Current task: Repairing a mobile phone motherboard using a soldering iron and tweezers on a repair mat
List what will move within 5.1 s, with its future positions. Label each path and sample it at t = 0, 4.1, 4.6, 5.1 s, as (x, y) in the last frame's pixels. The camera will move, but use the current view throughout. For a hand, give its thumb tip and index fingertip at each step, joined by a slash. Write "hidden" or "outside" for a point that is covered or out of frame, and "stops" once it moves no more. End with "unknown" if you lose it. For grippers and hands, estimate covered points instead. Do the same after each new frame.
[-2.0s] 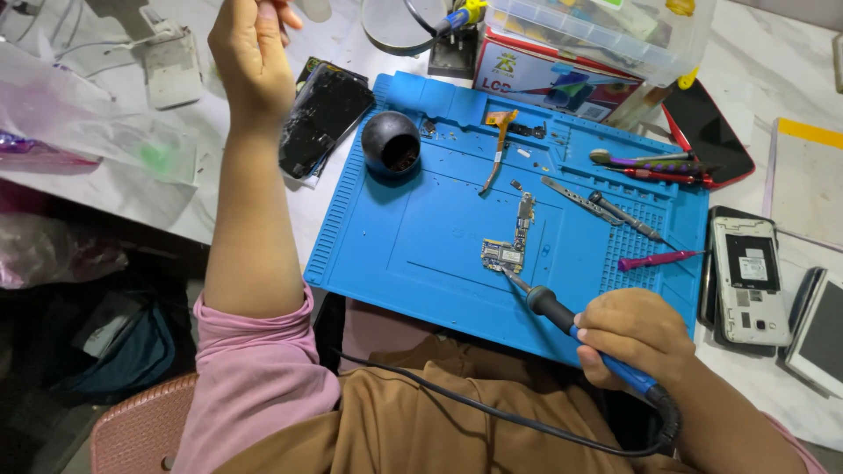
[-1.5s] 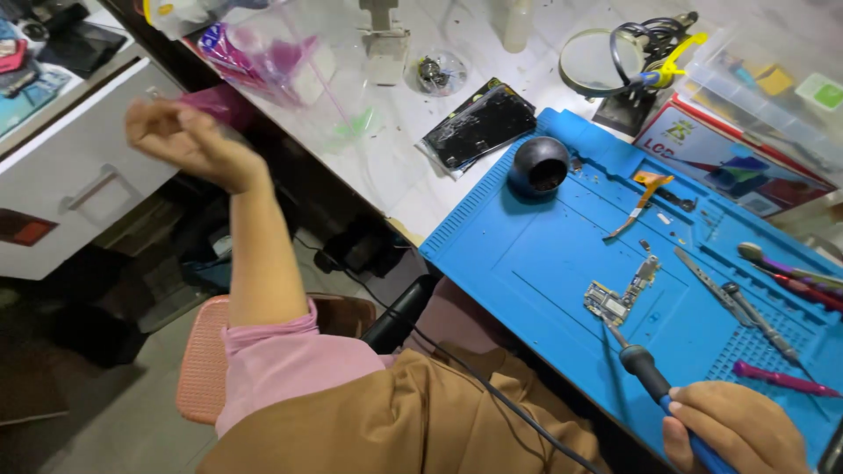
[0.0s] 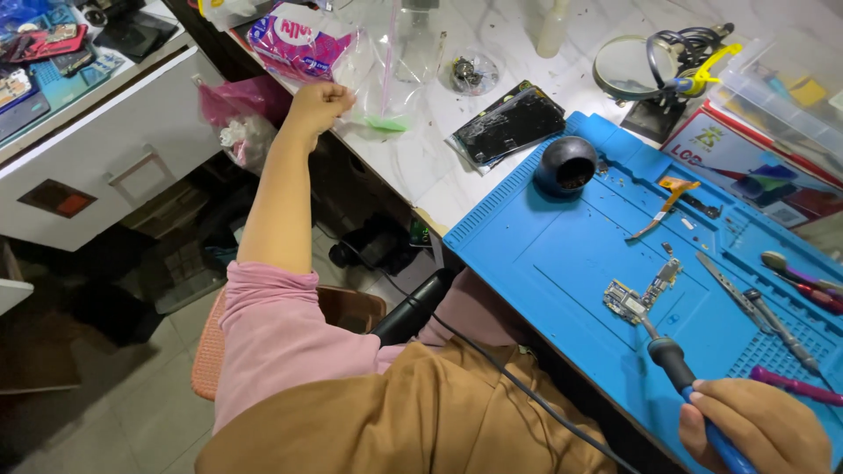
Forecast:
blue and black soldering iron: (688, 386) hidden (708, 365) (706, 365)

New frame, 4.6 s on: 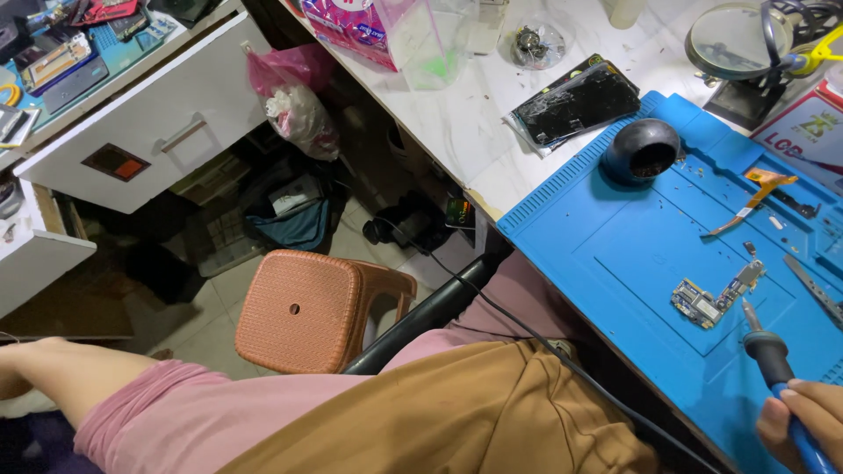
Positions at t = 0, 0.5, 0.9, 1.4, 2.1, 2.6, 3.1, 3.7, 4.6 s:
blue and black soldering iron: (781, 386) (798, 394) (817, 397) outside outside outside (842, 388) outside (811, 325)
red spool of solder wire: hidden (206, 142) (608, 278) (640, 279) (635, 273) (625, 245) (616, 218) stops
right hand: (773, 404)/(788, 395) (781, 420)/(794, 412) (792, 421)/(807, 415) (824, 419)/(836, 411) (830, 416)/(842, 408) (835, 408)/(833, 410) (820, 411)/(817, 408) (814, 349)/(791, 354) (788, 325)/(770, 340)

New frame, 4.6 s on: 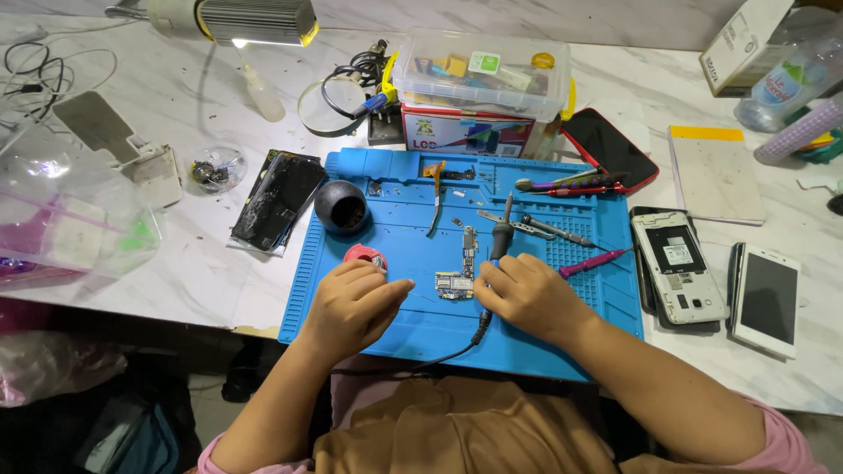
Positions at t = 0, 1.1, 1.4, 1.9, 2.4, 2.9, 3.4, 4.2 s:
blue and black soldering iron: (497, 261) (505, 274) (494, 239) (447, 213) (438, 207) (431, 206) (436, 208) (441, 213)
clear plastic box lid with green sticker: (483, 68) (483, 68) (483, 68) (467, 67) (471, 37) (599, 128) (575, 142) (575, 142)
flux syringe with pale printed label: hidden hidden hidden hidden (474, 77) (474, 77) (474, 77) (518, 57)
left hand: (400, 287)/(408, 288) (478, 334)/(485, 330) (494, 296)/(497, 302) (459, 253)/(466, 256) (450, 252)/(458, 243) (445, 253)/(448, 242) (449, 254)/(450, 244) (450, 261)/(449, 253)
right hand: (485, 271)/(489, 286) (493, 298)/(482, 294) (498, 270)/(481, 268) (518, 123)/(520, 95) (515, 80)/(531, 64) (626, 134)/(639, 125) (549, 69)/(547, 54) (522, 70)/outside

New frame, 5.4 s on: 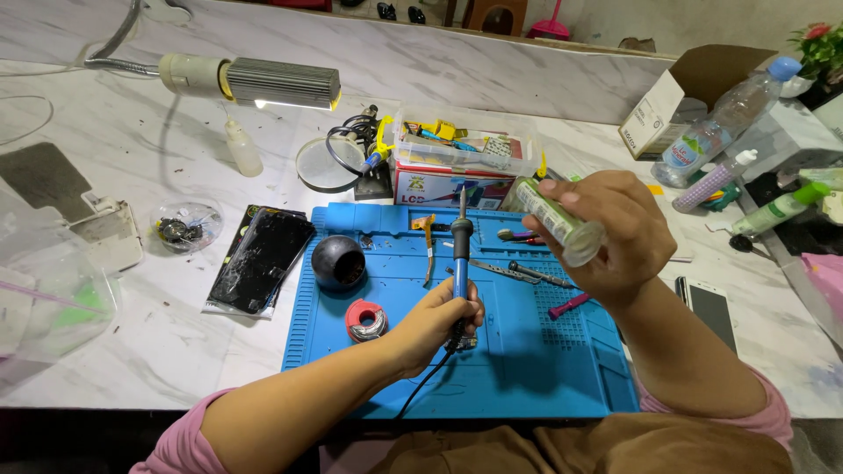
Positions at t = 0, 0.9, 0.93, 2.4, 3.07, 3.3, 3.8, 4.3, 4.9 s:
blue and black soldering iron: (461, 262) (463, 263) (463, 263) (468, 270) (468, 269) (483, 275) (495, 274) (477, 253) (477, 251)
flux syringe with pale printed label: (553, 217) hidden hidden (495, 132) stops
brownish translucent flux syringe: hidden hidden hidden (533, 123) (533, 219) (517, 292) (468, 292) stops
left hand: (477, 308)/(480, 300) (475, 310)/(476, 302) (475, 310)/(476, 302) (480, 316)/(483, 311) (482, 315)/(489, 304) (485, 317)/(496, 305) (485, 330)/(490, 287) (469, 286)/(485, 295) (469, 289)/(477, 301)
right hand: (527, 217)/(573, 194) (443, 134)/(433, 138) (437, 137)/(429, 142) (544, 123)/(525, 115) (539, 218)/(536, 163) (513, 302)/(515, 268) (493, 314)/(495, 332) (531, 306)/(549, 273) (556, 196)/(581, 162)

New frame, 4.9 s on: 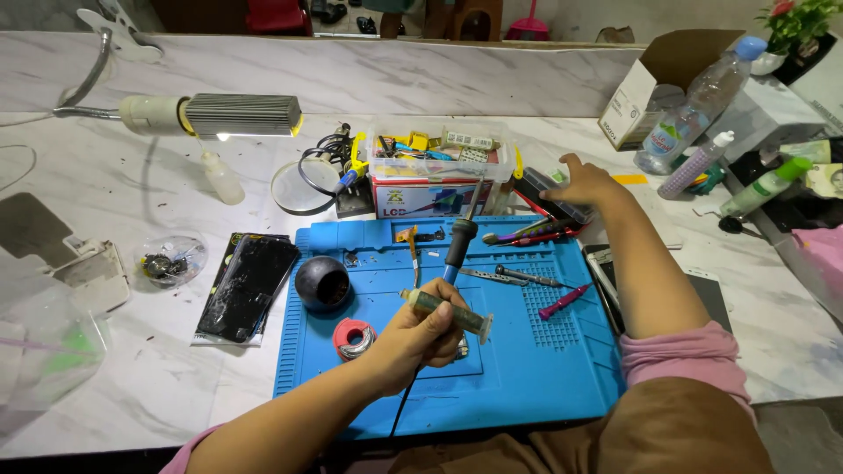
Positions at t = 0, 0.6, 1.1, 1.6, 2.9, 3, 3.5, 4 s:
blue and black soldering iron: (452, 266) (448, 273) (434, 267) (424, 264) (460, 267) stops
clear plastic box lid with green sticker: (558, 187) (519, 104) (438, 141) (434, 147) (452, 146) stops
brownish translucent flux syringe: (448, 312) (449, 321) (439, 324) (430, 320) (444, 314) stops
left hand: (446, 307)/(458, 317) (450, 316)/(459, 324) (439, 325)/(452, 323) (429, 316)/(442, 316) (461, 300)/(458, 321) (468, 305)/(463, 315) (462, 303)/(459, 324) (461, 301)/(457, 323)
right hand: (539, 197)/(561, 160) (526, 146)/(539, 90) (463, 171)/(444, 111) (461, 177)/(444, 111) (571, 219)/(569, 218) (568, 220)/(565, 219) (546, 230)/(547, 229) (534, 238)/(537, 238)

